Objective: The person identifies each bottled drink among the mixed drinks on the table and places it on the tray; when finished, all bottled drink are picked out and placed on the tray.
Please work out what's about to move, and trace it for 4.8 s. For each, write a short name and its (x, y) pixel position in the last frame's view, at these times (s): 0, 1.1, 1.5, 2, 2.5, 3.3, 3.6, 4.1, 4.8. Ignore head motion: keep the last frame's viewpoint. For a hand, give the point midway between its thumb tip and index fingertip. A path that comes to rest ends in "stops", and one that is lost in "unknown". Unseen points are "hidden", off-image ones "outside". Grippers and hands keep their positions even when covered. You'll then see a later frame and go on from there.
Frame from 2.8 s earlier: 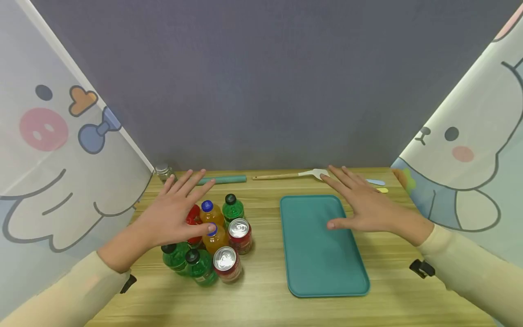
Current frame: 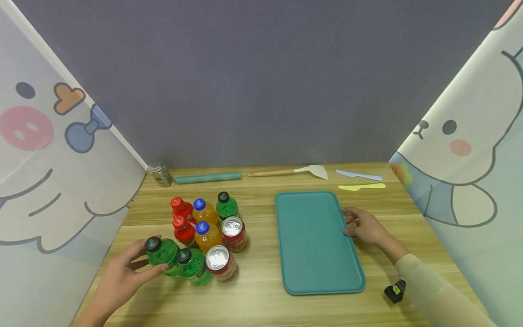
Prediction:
green soda bottle with black cap: (164, 255) (211, 208) (254, 201) (292, 186) (310, 182) (328, 189) stops
left hand: (157, 257) (204, 206) (255, 197) (297, 180) (316, 176) (334, 184) (335, 184) (333, 185) (320, 193)

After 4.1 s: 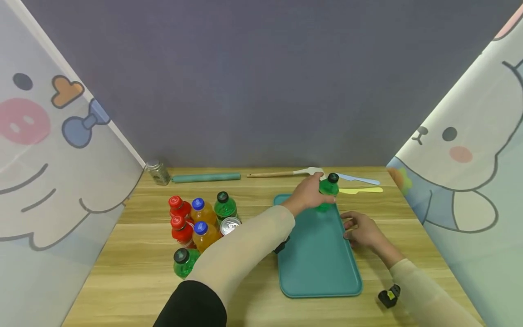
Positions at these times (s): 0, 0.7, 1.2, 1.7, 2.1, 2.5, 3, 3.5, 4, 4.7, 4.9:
red bottle with red cap: (180, 209) (180, 209) (180, 209) (180, 209) (180, 209) (180, 209) (180, 209) (180, 208) (179, 208) (166, 204) (162, 198)
left hand: (333, 188) (320, 195) (259, 194) (193, 191) (172, 198) (172, 204) (174, 210) (176, 211) (175, 212) (157, 199) (151, 192)

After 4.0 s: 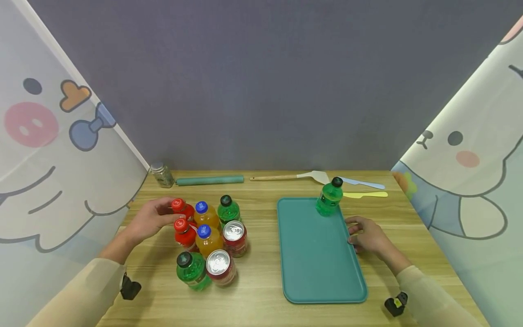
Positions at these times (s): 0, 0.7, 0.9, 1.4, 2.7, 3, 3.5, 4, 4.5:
red bottle with red cap: (183, 211) (170, 206) (166, 201) (175, 185) (282, 180) (292, 180) (304, 187) (310, 193) (312, 195)
left hand: (179, 214) (161, 201) (155, 194) (165, 173) (287, 169) (297, 170) (311, 178) (316, 185) (320, 187)

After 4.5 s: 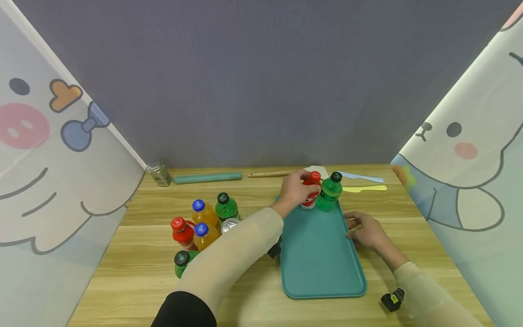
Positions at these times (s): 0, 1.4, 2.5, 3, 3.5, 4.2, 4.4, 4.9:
left hand: (318, 182) (321, 188) (268, 186) (218, 196) (179, 206) (174, 230) (175, 231) (178, 234)

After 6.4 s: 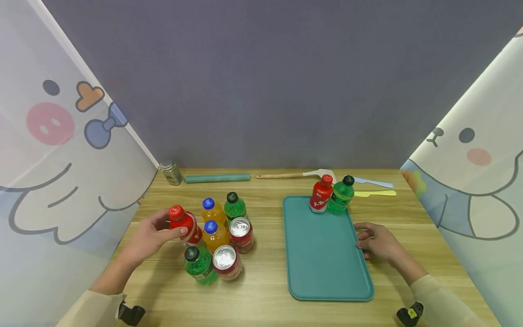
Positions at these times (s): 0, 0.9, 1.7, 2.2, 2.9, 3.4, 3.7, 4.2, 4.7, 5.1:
red bottle with red cap: (186, 225) (187, 189) (255, 175) (283, 178) (303, 189) (303, 194) stops
left hand: (179, 225) (178, 184) (255, 169) (285, 172) (307, 185) (307, 189) (306, 190) (304, 189) (283, 182) (254, 192)

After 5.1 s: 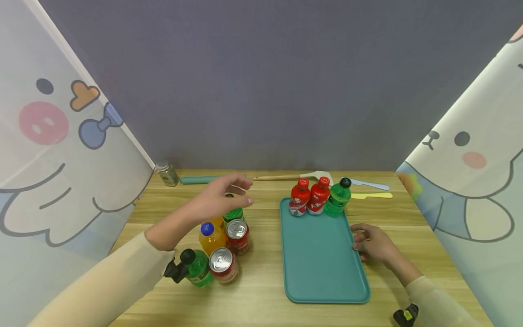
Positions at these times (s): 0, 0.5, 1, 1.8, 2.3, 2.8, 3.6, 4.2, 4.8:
green soda bottle with black cap: (196, 269) (196, 269) (196, 269) (195, 269) (195, 268) (191, 271) (193, 263) (260, 249) (302, 223)
left hand: (251, 194) (204, 217) (186, 248) (195, 266) (193, 266) (188, 269) (189, 260) (260, 246) (308, 217)

